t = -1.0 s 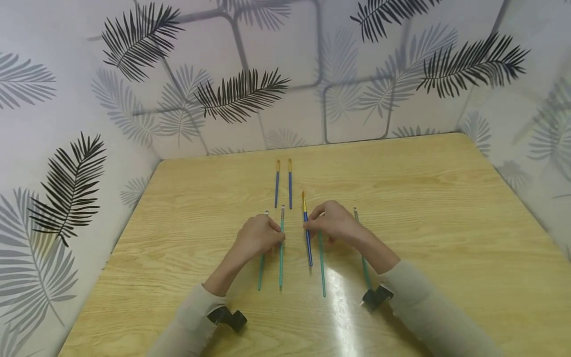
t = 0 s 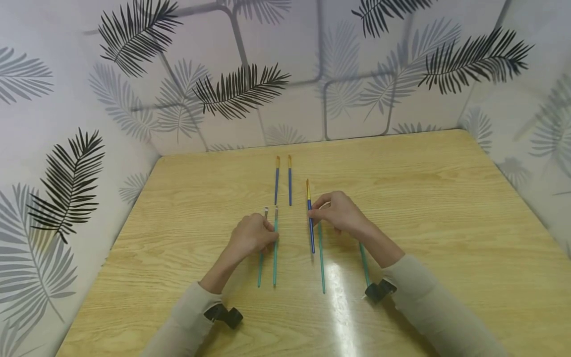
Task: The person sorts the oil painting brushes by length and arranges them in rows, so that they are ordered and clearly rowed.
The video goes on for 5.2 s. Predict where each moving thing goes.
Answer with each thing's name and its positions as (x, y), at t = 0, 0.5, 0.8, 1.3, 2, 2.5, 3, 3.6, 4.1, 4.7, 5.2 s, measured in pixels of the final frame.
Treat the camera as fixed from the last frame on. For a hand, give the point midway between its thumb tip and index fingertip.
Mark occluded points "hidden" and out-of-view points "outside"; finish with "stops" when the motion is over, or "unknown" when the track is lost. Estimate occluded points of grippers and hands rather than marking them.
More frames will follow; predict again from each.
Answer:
blue paintbrush with gold ferrule: (310, 216) (310, 214) (312, 214) (312, 208) (312, 201) (313, 195) (314, 191) (316, 188) (317, 186) stops
left hand: (277, 236) (275, 238) (275, 238) (275, 238) (282, 222) (291, 221) (294, 222) (304, 225) (312, 229) (315, 230) (316, 233)
right hand: (308, 210) (308, 209) (309, 209) (310, 203) (310, 197) (311, 191) (312, 187) (315, 184) (315, 183) stops

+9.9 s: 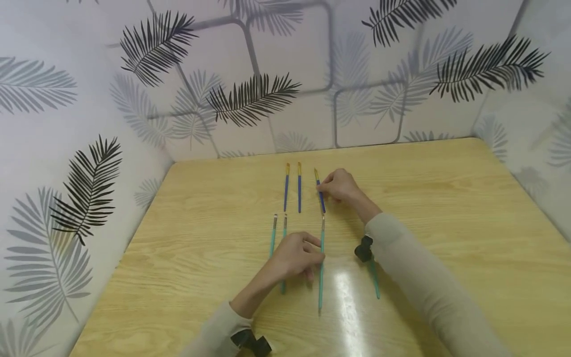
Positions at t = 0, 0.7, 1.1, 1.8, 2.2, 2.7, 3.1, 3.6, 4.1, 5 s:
teal paintbrush: (322, 263) (317, 264) (315, 264) (313, 263) (314, 262) (313, 260) (311, 256) (306, 250) (302, 245) (298, 250)
left hand: (321, 246) (317, 248) (316, 247) (314, 245) (315, 243) (313, 242) (312, 237) (306, 234) (301, 229) (298, 236)
right hand: (318, 188) (316, 187) (316, 188) (316, 186) (317, 184) (320, 179) (323, 181) (326, 185) (335, 196) (352, 208)

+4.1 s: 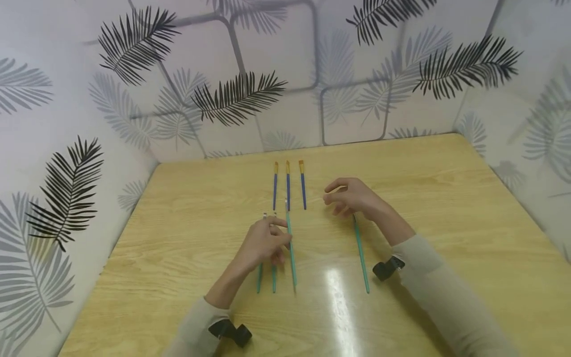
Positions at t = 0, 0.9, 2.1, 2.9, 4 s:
left hand: (290, 227) (287, 234) (287, 237) (288, 237) (286, 245)
right hand: (323, 194) (340, 205) (357, 222) (355, 235) (354, 241)

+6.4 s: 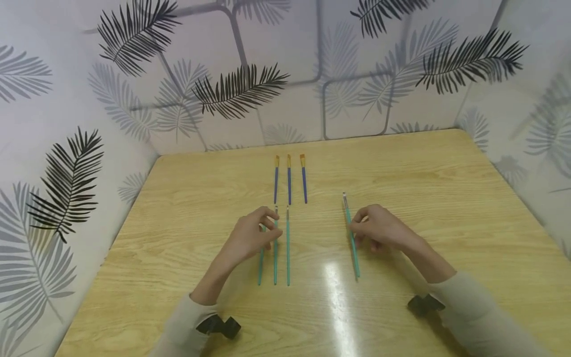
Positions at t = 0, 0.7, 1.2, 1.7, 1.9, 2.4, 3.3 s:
teal paintbrush: (352, 234) (340, 238) (328, 241) (315, 247) (311, 247) (305, 245) (303, 244)
left hand: (282, 221) (277, 214) (274, 210) stops
right hand: (348, 226) (337, 230) (327, 233) (315, 238) (311, 237) (306, 236) (305, 237)

